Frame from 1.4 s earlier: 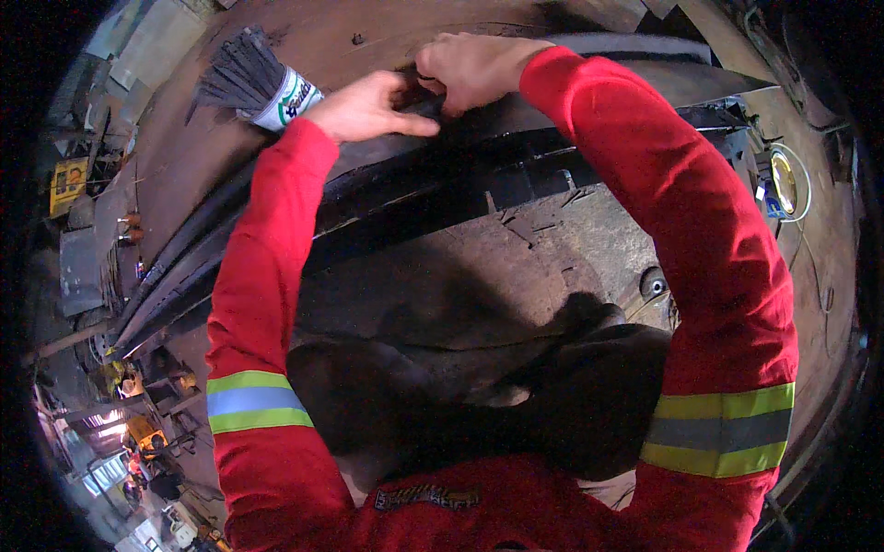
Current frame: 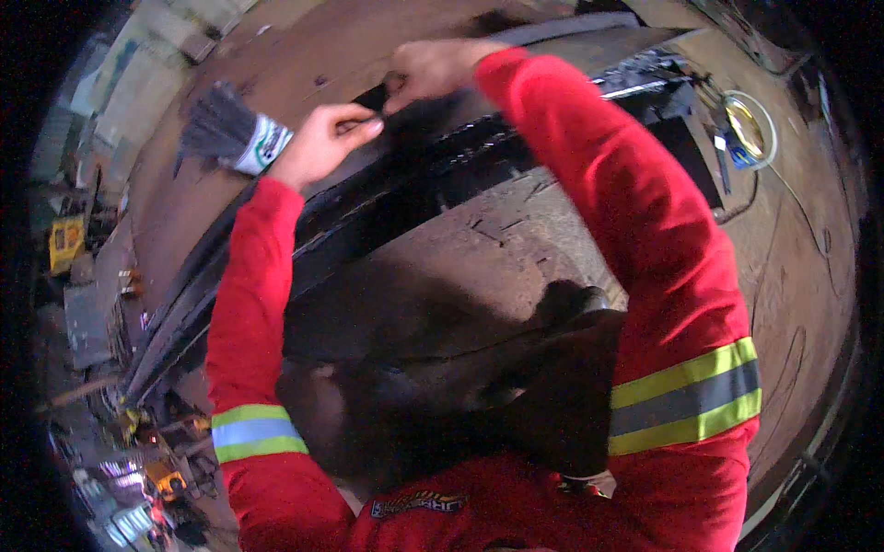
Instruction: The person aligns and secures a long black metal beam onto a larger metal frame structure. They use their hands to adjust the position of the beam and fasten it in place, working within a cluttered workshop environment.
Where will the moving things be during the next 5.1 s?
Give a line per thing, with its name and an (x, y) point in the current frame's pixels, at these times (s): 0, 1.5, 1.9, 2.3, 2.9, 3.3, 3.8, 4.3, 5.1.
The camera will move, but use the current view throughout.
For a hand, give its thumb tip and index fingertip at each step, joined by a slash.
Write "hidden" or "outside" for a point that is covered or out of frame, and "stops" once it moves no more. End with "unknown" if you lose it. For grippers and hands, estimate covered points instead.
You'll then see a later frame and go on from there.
small black metal clamp handle: (373, 101) (388, 118) (403, 116) (413, 80) (414, 96) (418, 100) (439, 70) (441, 65) (459, 88)
left hand: (380, 128)/(373, 122) (393, 135)/(374, 108) (401, 135)/(379, 115) (415, 103)/(404, 105) (429, 104)/(416, 83) (428, 114)/(400, 101) (441, 94)/(426, 94) (448, 92)/(424, 98) (467, 97)/(450, 83)
right hand: (395, 117)/(407, 99) (401, 106)/(396, 100) (430, 115)/(417, 95) (439, 92)/(436, 81) (425, 99)/(411, 84) (439, 98)/(428, 88) (470, 89)/(468, 76) (473, 86)/(479, 71) (480, 91)/(474, 73)

